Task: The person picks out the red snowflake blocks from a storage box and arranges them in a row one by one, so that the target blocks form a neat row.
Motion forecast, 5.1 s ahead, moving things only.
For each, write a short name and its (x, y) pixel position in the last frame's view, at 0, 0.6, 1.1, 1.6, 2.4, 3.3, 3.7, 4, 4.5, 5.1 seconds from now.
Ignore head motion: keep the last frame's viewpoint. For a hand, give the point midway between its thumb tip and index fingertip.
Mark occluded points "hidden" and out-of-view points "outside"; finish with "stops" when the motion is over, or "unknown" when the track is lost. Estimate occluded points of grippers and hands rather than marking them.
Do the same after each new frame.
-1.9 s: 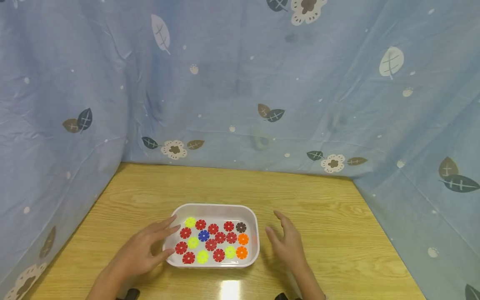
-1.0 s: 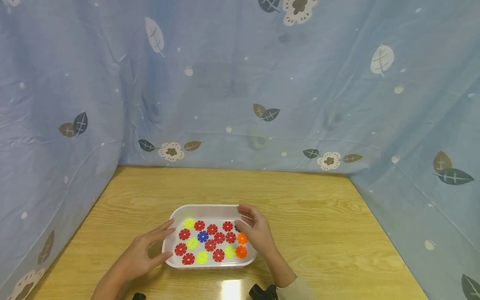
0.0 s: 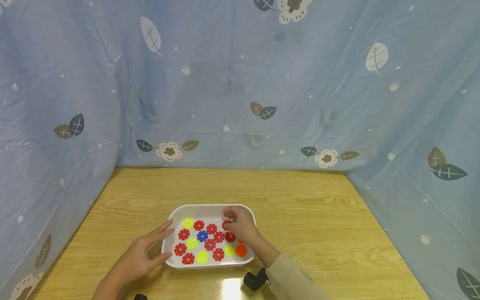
red snowflake block: (226, 225) (226, 225) (227, 225) (225, 225) (224, 226) (232, 210) (258, 201) (268, 201) stops
right hand: (224, 220) (227, 223) (228, 224) (226, 228) (224, 227) (235, 210) (261, 201) (271, 202) stops

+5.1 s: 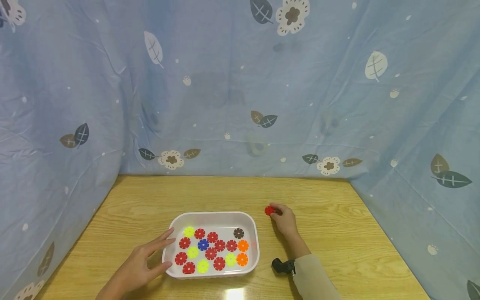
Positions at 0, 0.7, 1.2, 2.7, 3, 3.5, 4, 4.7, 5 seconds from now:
right hand: (272, 210) (273, 210) (262, 210) (226, 231) (226, 238) (230, 244) (231, 247) stops

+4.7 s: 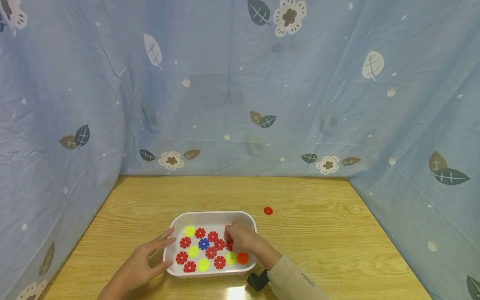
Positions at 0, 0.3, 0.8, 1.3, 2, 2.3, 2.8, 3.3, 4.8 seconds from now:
red snowflake block: (229, 244) (229, 245) (228, 246) (227, 245) (234, 227) (243, 218) (261, 210) (275, 209) (278, 209)
right hand: (232, 248) (232, 247) (231, 248) (229, 248) (235, 228) (246, 219) (265, 211) (278, 211) (281, 209)

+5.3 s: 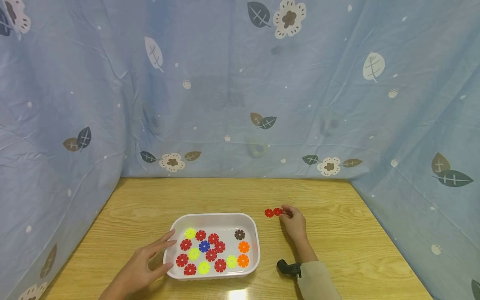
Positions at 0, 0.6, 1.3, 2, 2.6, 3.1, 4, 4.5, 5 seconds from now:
right hand: (282, 212) (278, 215) (254, 218) (220, 236) (218, 259) (219, 265) (222, 270) (218, 273) (217, 270)

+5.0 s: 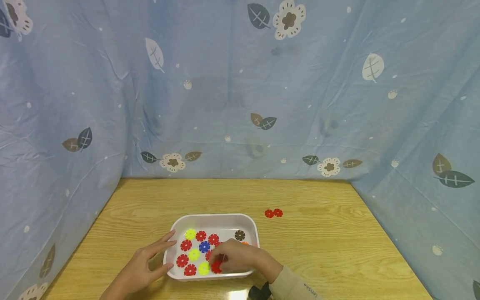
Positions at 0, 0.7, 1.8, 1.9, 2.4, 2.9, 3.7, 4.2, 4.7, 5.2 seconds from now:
red snowflake block: (217, 267) (219, 237) (267, 210) (271, 211) (286, 211) stops
right hand: (216, 271) (221, 237) (270, 210) (274, 210) (288, 212) (291, 211) (291, 212) (291, 211) (283, 210) (263, 213)

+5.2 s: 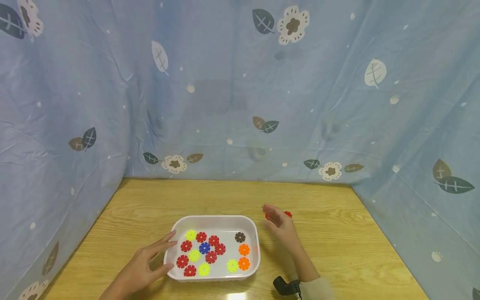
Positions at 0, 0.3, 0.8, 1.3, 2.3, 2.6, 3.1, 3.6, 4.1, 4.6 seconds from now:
red snowflake block: (220, 248) (220, 248) (220, 248) (220, 248) (219, 248) (220, 248) (220, 249) (219, 248) (216, 242) (232, 225)
right hand: (265, 215) (245, 222) (223, 229) (219, 242) (220, 252) (220, 253) (220, 254) (218, 252) (217, 245) (233, 225)

